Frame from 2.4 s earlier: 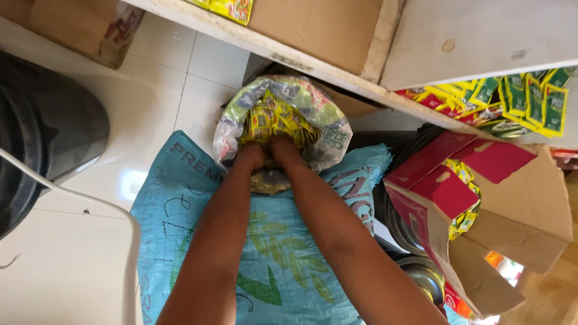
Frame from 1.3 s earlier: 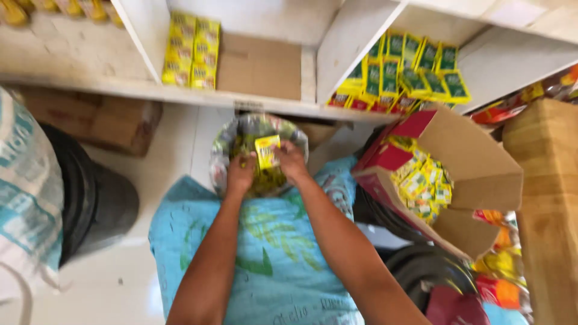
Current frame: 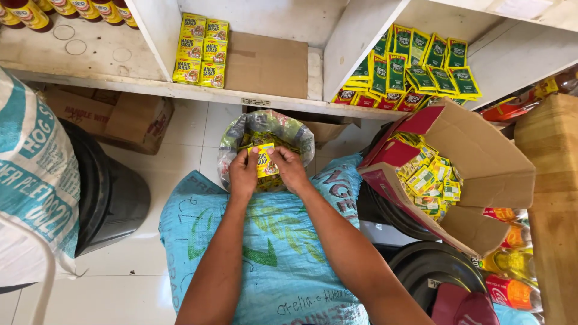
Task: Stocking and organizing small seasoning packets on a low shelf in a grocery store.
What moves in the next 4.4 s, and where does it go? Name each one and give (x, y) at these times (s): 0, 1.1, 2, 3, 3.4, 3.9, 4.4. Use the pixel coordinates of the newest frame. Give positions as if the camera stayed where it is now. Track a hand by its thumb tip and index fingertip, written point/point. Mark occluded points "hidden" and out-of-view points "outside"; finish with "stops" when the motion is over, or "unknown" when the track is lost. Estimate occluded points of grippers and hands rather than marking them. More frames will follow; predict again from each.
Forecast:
yellow Magic Sarap seasoning packet: (265, 160) (263, 163) (264, 152) (231, 93) (199, 48) (190, 45) (192, 44)
left hand: (254, 150)/(259, 159) (258, 153)/(258, 158) (260, 158)/(261, 160) (229, 119)/(227, 113) (221, 97)/(217, 83) (225, 105)/(219, 87) (226, 106)/(216, 84)
right hand: (269, 150)/(268, 157) (269, 152)/(270, 160) (275, 156)/(275, 160) (251, 112)/(254, 115) (233, 84)/(235, 86) (226, 82)/(232, 81) (224, 84)/(228, 85)

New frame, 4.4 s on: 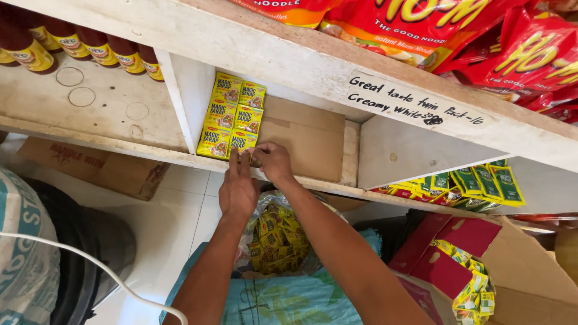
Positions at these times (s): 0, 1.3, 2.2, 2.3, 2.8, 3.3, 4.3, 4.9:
yellow Magic Sarap seasoning packet: hidden hidden hidden hidden (279, 233) (292, 253) (286, 239) (263, 131)
left hand: (253, 180)/(244, 154) (265, 245)/(264, 245) (266, 247)/(262, 242) (265, 247)/(262, 245) (273, 226)/(270, 229) (278, 238)/(277, 243) (272, 235)/(270, 230) (263, 147)/(258, 131)
right hand: (252, 151)/(254, 150) (284, 237)/(284, 236) (279, 253)/(278, 233) (277, 248)/(277, 234) (279, 225)/(282, 223) (296, 241)/(298, 239) (293, 239)/(293, 239) (273, 137)/(272, 139)

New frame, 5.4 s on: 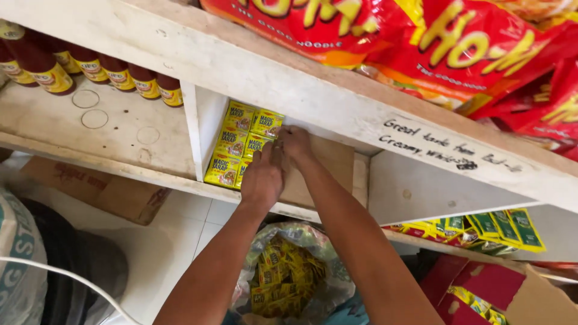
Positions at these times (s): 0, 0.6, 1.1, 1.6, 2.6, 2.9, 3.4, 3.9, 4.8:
left hand: (280, 172)/(276, 147) (275, 156)/(268, 139) (322, 230)/(317, 227) (280, 279)/(274, 276) (270, 278)/(267, 282) (272, 283)/(268, 282) (284, 258)/(281, 259) (296, 294)/(293, 292) (304, 306)/(298, 301)
right hand: (283, 129)/(281, 130) (287, 137)/(285, 141) (307, 205)/(313, 217) (293, 291)/(299, 277) (279, 292)/(277, 275) (276, 293)/(274, 269) (286, 266)/(284, 254) (301, 301)/(300, 293) (313, 286)/(311, 295)

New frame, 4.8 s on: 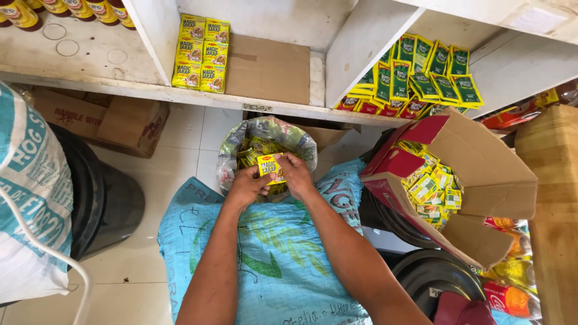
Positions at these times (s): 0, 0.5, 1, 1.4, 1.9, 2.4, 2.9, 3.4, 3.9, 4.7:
yellow Magic Sarap seasoning packet: (271, 168) (271, 169) (263, 163) (263, 160) (241, 106) (219, 48) (212, 47) stops
left hand: (274, 176)/(271, 176) (269, 171)/(268, 176) (260, 163)/(260, 170) (251, 164)/(255, 166) (238, 125)/(232, 112) (229, 87)/(224, 68) (226, 87)/(225, 71) (233, 86)/(232, 75) (254, 108)/(256, 107) (257, 178)/(251, 178)
right hand: (275, 154)/(276, 162) (272, 158)/(273, 161) (272, 164)/(272, 166) (274, 162)/(272, 163) (258, 119)/(259, 120) (238, 69)/(239, 72) (229, 64)/(234, 68) (248, 65)/(253, 68) (252, 86)/(250, 91) (268, 192)/(269, 190)

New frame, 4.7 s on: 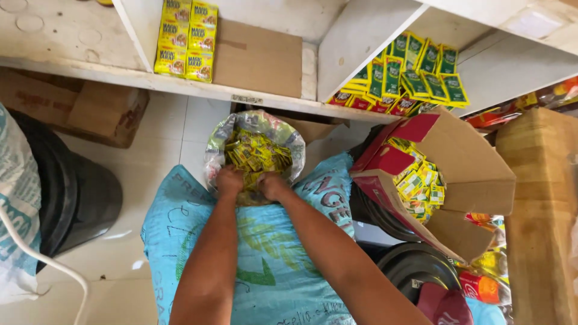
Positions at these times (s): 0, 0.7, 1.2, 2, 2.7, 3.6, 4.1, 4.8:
yellow Magic Sarap seasoning packet: hidden hidden hidden (255, 151) (251, 162) (245, 140) (213, 83) (191, 49)
left hand: (243, 169)/(237, 168) (247, 200)/(244, 196) (247, 195)/(241, 193) (255, 152)/(251, 151) (245, 148)/(243, 160) (228, 151)/(230, 146) (204, 99)/(203, 94) (207, 89)/(203, 71)
right hand: (255, 183)/(256, 181) (249, 180)/(245, 179) (248, 176)/(248, 175) (257, 141)/(261, 144) (251, 146)/(252, 150) (255, 144)/(255, 144) (232, 98)/(232, 97) (211, 66)/(217, 66)

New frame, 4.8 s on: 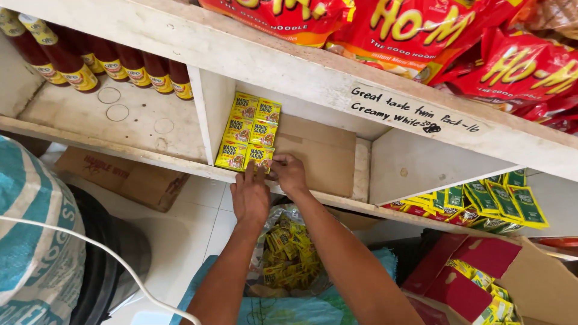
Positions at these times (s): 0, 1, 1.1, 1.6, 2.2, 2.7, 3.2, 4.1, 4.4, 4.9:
yellow Magic Sarap seasoning packet: (258, 159) (268, 180) stops
left hand: (263, 185)/(262, 168) (291, 223)/(288, 215) (296, 238)/(292, 237) (287, 276)/(285, 275) (282, 253)/(279, 256) (282, 249)/(277, 250) (277, 254)/(276, 259) (302, 241)/(300, 240) (297, 253)/(295, 263) (296, 253)/(296, 259)
right hand: (269, 162)/(274, 160) (301, 213)/(295, 212) (304, 231)/(298, 229) (300, 270)/(299, 264) (297, 270)/(296, 261) (291, 249)/(290, 240) (280, 257)/(279, 238) (307, 258)/(311, 254) (307, 260)/(306, 260) (308, 252)/(306, 259)

